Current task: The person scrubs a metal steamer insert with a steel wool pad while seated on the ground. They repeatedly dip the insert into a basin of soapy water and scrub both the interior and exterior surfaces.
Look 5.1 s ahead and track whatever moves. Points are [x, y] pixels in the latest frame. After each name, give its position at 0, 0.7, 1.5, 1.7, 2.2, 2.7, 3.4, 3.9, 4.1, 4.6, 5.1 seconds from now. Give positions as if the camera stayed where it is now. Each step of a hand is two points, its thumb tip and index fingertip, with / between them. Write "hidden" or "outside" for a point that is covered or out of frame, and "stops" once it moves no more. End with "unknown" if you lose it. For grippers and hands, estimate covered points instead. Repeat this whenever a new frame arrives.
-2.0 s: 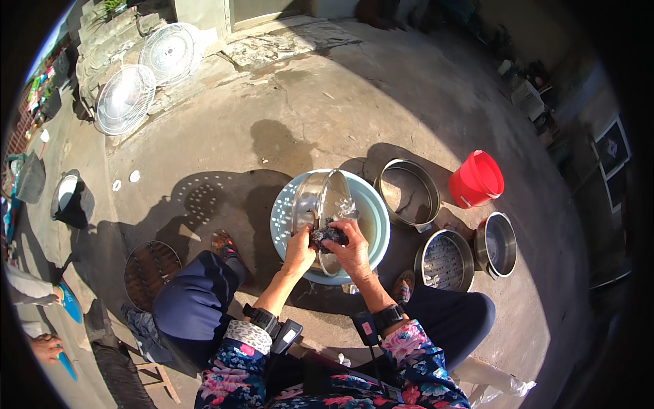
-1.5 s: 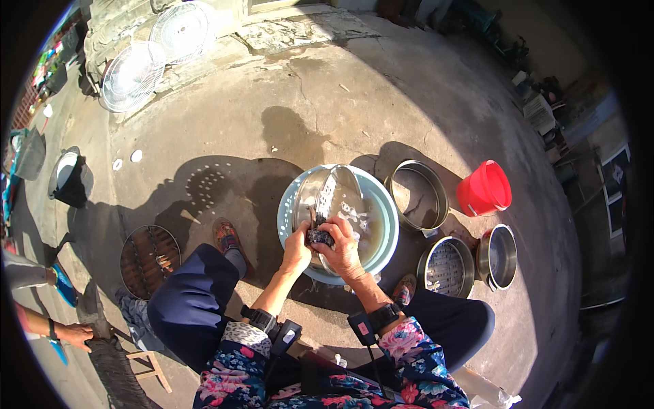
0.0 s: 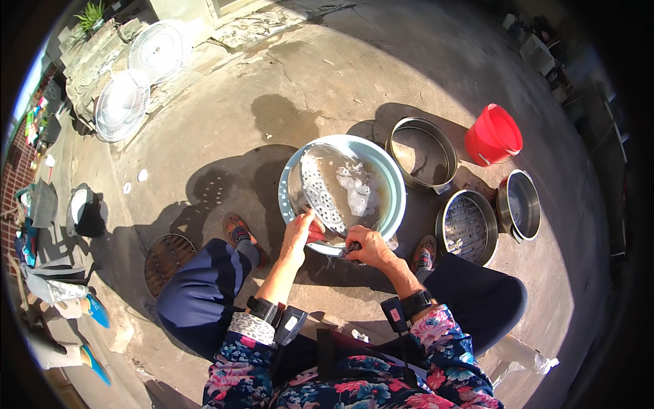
shiny perforated metal steamer insert: [332, 194] [334, 200] [334, 199] [332, 198] [330, 180] [319, 176] [340, 185] [323, 194] [323, 192] [271, 151] [265, 156]
steel wool pad: [353, 248] [360, 262] [364, 257] [360, 257] [348, 261] [348, 259] [350, 252] [352, 247] [353, 249] [356, 239] [332, 241]
left hand: [311, 210]/[319, 220] [300, 210]/[301, 221] [315, 217]/[319, 225] [312, 213]/[311, 219] [301, 205]/[276, 174] [281, 222]/[257, 195] [300, 231]/[276, 208] [297, 250]/[285, 235] [302, 250]/[292, 237] [296, 220]/[293, 213] [309, 225]/[302, 215]
right hand: [348, 259]/[348, 247] [354, 269]/[357, 258] [357, 261]/[361, 252] [352, 263]/[356, 253] [343, 268]/[346, 256] [342, 266]/[346, 255] [347, 246]/[352, 241] [346, 242]/[353, 238] [347, 243]/[354, 238] [348, 236]/[357, 236] [326, 238]/[337, 232]

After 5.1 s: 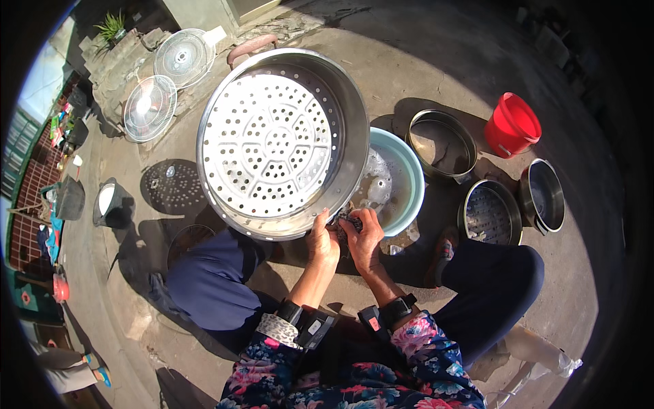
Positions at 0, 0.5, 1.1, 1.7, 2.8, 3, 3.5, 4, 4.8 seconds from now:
shiny perforated metal steamer insert: [283, 143] [282, 149] [294, 148] [305, 143] [288, 149] [293, 148] [283, 155] [286, 157] [292, 158]
steel wool pad: [348, 225] [343, 228] [352, 218] [361, 218] [360, 217] [355, 220] [362, 221] [354, 227] [359, 223]
right hand: [343, 222]/[354, 216] [342, 226]/[349, 221] [354, 210]/[360, 207] [359, 212]/[365, 209] [356, 211]/[359, 207] [358, 214]/[362, 209] [362, 208]/[365, 207] [357, 216]/[359, 214] [358, 204]/[359, 199]

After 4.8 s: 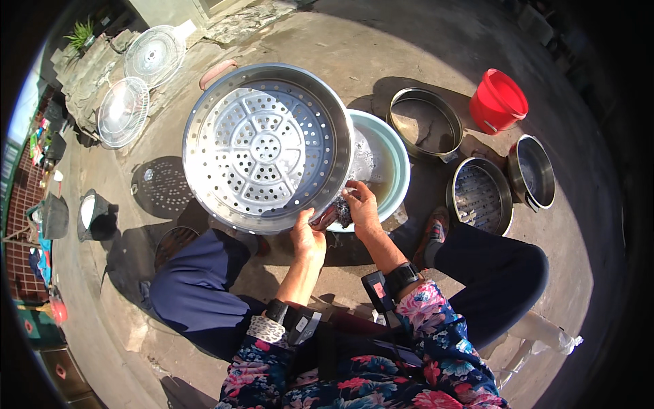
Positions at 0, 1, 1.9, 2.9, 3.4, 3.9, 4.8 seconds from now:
shiny perforated metal steamer insert: [268, 148] [286, 135] [276, 129] [301, 107] [256, 134] [258, 142] [264, 144]
steel wool pad: [343, 211] [333, 219] [360, 213] [358, 224] [364, 196] [342, 196] [340, 201]
left hand: [308, 208]/[307, 201] [315, 207]/[301, 199] [313, 202]/[304, 193] [301, 189]/[313, 181] [298, 197]/[292, 189] [314, 199]/[307, 194] [314, 202]/[311, 198]
right hand: [341, 191]/[341, 186] [339, 210]/[349, 196] [356, 195]/[359, 191] [347, 204]/[351, 203] [353, 185]/[360, 179] [342, 188]/[347, 182] [341, 195]/[344, 191]

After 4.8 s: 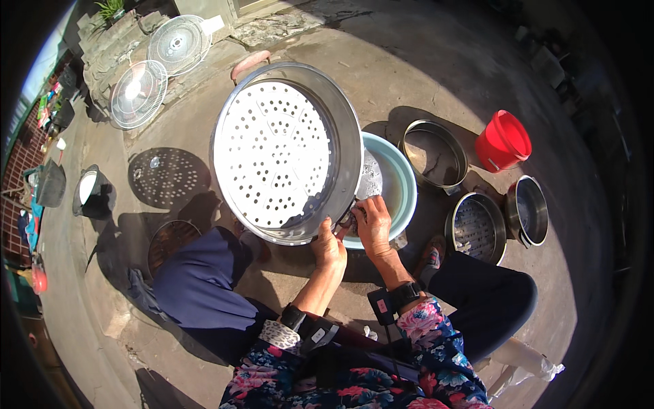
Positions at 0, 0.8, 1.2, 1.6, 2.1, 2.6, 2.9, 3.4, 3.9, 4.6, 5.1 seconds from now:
shiny perforated metal steamer insert: [286, 152] [292, 153] [292, 151] [291, 152] [279, 159] [290, 148] [299, 151] [280, 137] [264, 118] [240, 136] [262, 128]
steel wool pad: [352, 218] [345, 228] [347, 225] [358, 219] [354, 219] [348, 224] [368, 213] [385, 228] [374, 214] [359, 223] [374, 213]
left hand: [327, 216]/[323, 212] [329, 218]/[324, 212] [331, 218]/[325, 212] [330, 217]/[324, 212] [325, 213]/[321, 209] [332, 216]/[324, 208] [332, 220]/[321, 212] [322, 208]/[313, 195] [283, 204]/[281, 194] [274, 206]/[280, 194] [288, 202]/[292, 194]
right hand: [353, 213]/[358, 209] [349, 221]/[352, 218] [352, 220]/[357, 215] [358, 214]/[362, 211] [354, 216]/[359, 210] [349, 221]/[352, 216] [368, 205]/[374, 202] [382, 213]/[384, 214] [368, 209]/[375, 203] [358, 230]/[358, 217] [368, 214]/[379, 193]

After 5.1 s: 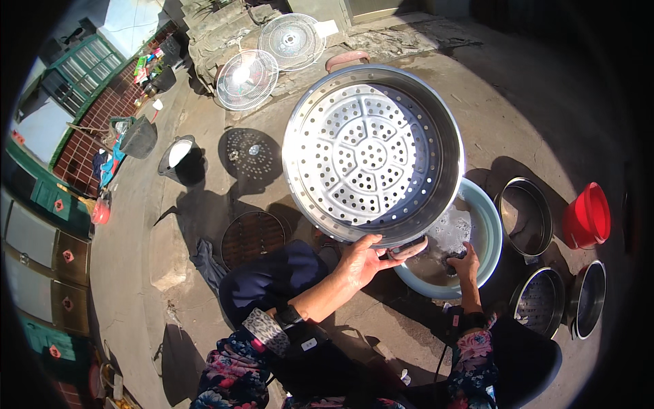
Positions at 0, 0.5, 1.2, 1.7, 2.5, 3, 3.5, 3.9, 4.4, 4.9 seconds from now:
shiny perforated metal steamer insert: [373, 154] [410, 161] [400, 154] [410, 154] [405, 155] [419, 153] [413, 152] [424, 149] [427, 152] [430, 146]
steel wool pad: [454, 262] [451, 262] [435, 252] [429, 255] [422, 256] [454, 259] [434, 259] [435, 259] [434, 259] [446, 259]
left hand: [380, 235]/[386, 227] [392, 239]/[394, 229] [403, 237]/[398, 226] [405, 236]/[401, 227] [405, 237]/[402, 227] [413, 238]/[407, 221] [410, 238]/[407, 226] [416, 237]/[410, 222] [415, 237]/[410, 223] [413, 234]/[403, 214]
right hand: [448, 261]/[464, 242] [449, 261]/[455, 247] [432, 247]/[440, 242] [425, 251]/[433, 247] [426, 253]/[435, 249] [457, 248]/[457, 250] [432, 248]/[443, 250] [434, 246]/[439, 251] [433, 246]/[440, 251] [451, 247]/[453, 249]

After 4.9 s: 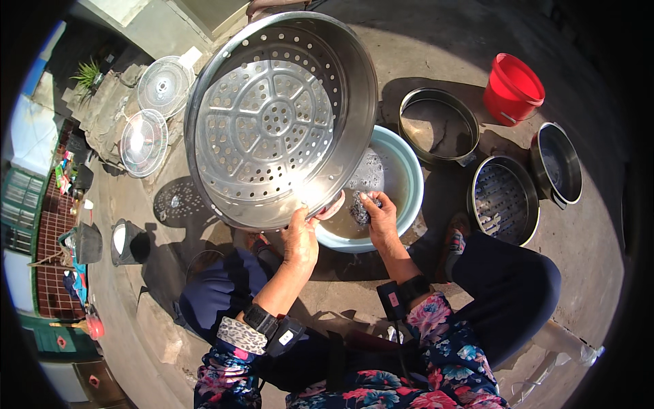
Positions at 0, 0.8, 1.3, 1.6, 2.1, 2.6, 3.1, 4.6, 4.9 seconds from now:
shiny perforated metal steamer insert: [280, 121] [274, 127] [285, 150] [306, 170] [321, 165] [314, 189] [319, 198] [311, 203] [313, 208]
steel wool pad: [364, 209] [348, 216] [357, 217] [361, 214] [372, 208] [383, 208] [395, 204] [393, 207] [384, 209]
left hand: [306, 206]/[292, 192] [304, 204]/[303, 196] [307, 204]/[315, 202] [309, 206]/[325, 212] [327, 212]/[321, 193] [325, 189]/[337, 179] [343, 209]/[353, 198] [367, 217]/[366, 214] [359, 217]/[359, 214]
right hand: [362, 195]/[366, 195] [344, 201]/[343, 194] [353, 198]/[345, 201] [358, 194]/[344, 198] [372, 184]/[362, 192] [376, 190]/[370, 189] [386, 198]/[392, 186] [392, 192]/[398, 194] [381, 198]/[390, 197]

